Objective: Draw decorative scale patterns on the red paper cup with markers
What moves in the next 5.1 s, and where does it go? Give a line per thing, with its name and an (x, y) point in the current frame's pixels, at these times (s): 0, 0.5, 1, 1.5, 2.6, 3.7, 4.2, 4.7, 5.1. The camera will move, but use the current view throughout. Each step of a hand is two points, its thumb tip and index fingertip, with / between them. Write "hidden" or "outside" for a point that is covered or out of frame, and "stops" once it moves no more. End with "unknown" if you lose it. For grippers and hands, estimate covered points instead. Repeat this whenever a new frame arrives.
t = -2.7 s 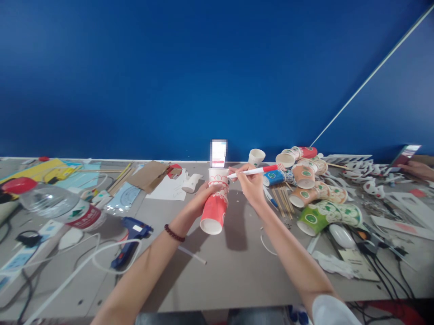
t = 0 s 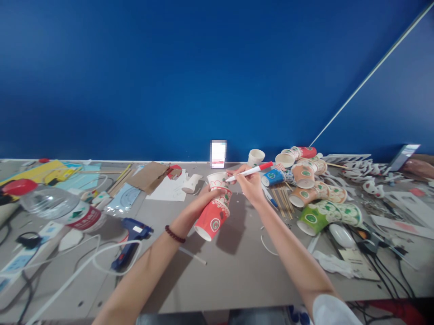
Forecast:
left hand: (226, 191)/(228, 186) (227, 191)/(228, 188) (226, 190)/(229, 186) (227, 191)/(227, 187) (229, 194)/(227, 186) (228, 194)/(225, 185) (228, 193)/(226, 185) (223, 188)/(221, 178) (224, 188)/(221, 179)

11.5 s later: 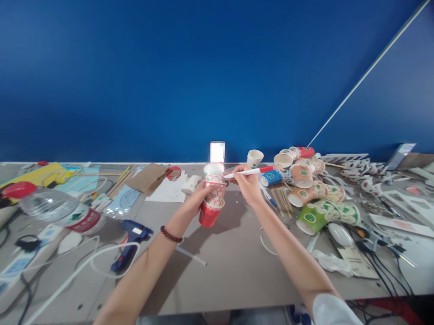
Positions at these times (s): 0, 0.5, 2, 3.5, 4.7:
left hand: (221, 185)/(223, 182) (220, 185)/(223, 181) (215, 183)/(222, 182) (214, 183)/(222, 183) (208, 178)/(221, 181)

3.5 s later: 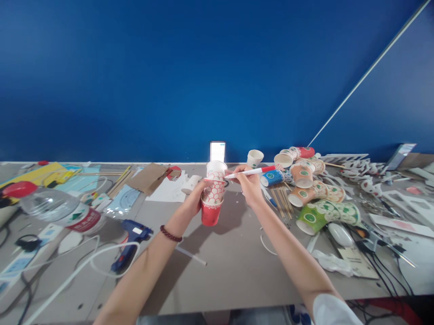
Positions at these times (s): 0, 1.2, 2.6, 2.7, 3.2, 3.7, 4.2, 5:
left hand: (214, 183)/(222, 183) (208, 178)/(221, 181) (208, 178)/(221, 180) (208, 179)/(221, 180) (208, 176)/(221, 181) (208, 181)/(221, 183) stops

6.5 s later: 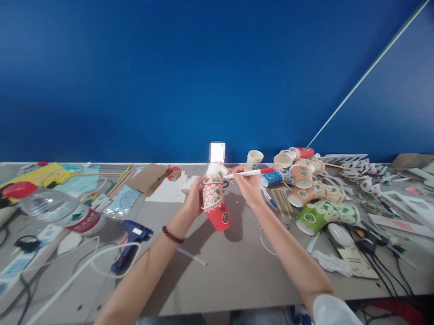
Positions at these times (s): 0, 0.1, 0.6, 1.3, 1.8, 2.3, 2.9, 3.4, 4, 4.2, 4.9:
left hand: (207, 177)/(220, 181) (209, 178)/(220, 181) (212, 180)/(219, 181) (214, 182)/(221, 181) (214, 182)/(222, 182) (214, 181)/(221, 182) (213, 181)/(219, 181) (219, 184)/(222, 182) stops

